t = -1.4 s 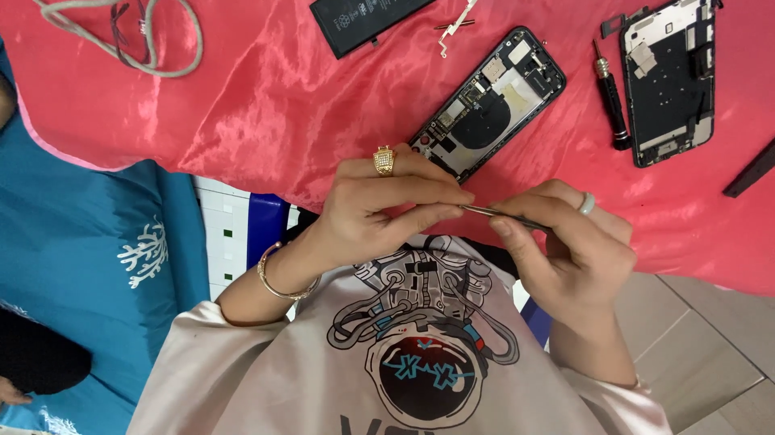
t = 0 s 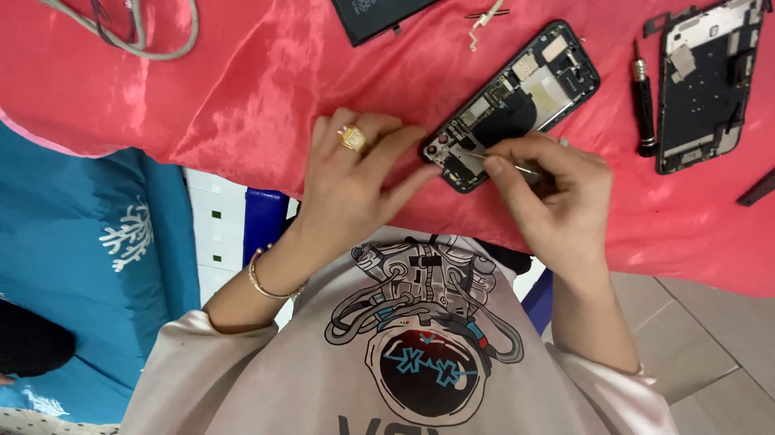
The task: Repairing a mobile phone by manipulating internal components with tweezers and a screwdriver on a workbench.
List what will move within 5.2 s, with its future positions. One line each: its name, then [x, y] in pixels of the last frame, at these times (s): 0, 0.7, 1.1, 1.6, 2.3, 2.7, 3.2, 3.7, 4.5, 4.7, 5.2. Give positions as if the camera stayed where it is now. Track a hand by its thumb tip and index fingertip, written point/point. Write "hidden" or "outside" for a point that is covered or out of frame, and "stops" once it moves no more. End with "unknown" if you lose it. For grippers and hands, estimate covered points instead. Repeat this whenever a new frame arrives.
metal tweezers: [511, 166] [508, 146] [508, 147] [569, 153] [573, 135] stops
black precision screwdriver: [643, 101] [643, 101] [643, 101] [643, 101] [645, 98] [538, 165] [507, 152] [503, 152] [496, 149] [491, 148] [484, 148]
left hand: [444, 168]/[420, 129] [447, 170]/[420, 123] [447, 171]/[421, 124] [456, 180]/[421, 124] [480, 196]/[436, 120] [477, 193]/[432, 115] [469, 187]/[429, 113] [469, 188]/[428, 114] [467, 193]/[422, 114] [468, 193]/[420, 115] [463, 195]/[415, 118]
right hand: [488, 156]/[488, 162] [479, 129]/[480, 133] [479, 127]/[482, 135] [553, 128]/[552, 127] [652, 103]/[662, 102] [526, 175]/[538, 140] [491, 151]/[492, 129] [487, 150]/[487, 124] [490, 151]/[481, 127] [484, 149]/[481, 125] [471, 156]/[474, 127]

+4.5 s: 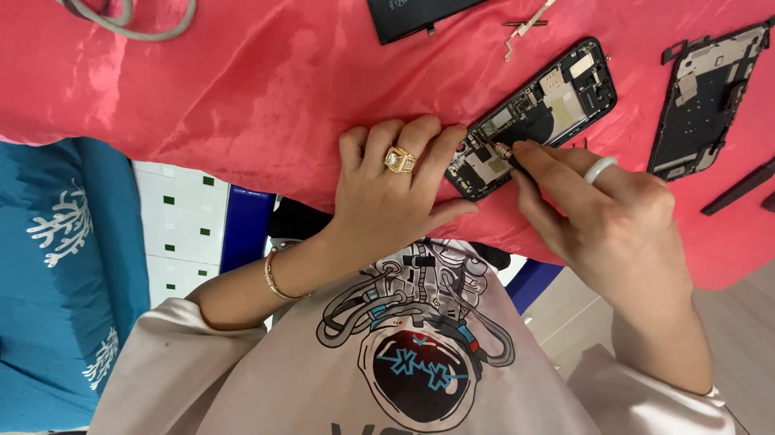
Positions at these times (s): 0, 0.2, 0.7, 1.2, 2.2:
black precision screwdriver: [516, 162] [510, 160] [499, 162] stops
right hand: [526, 171]/[522, 148] [520, 169]/[520, 145] [506, 175]/[513, 146] [517, 171]/[523, 148] [510, 170]/[516, 148]

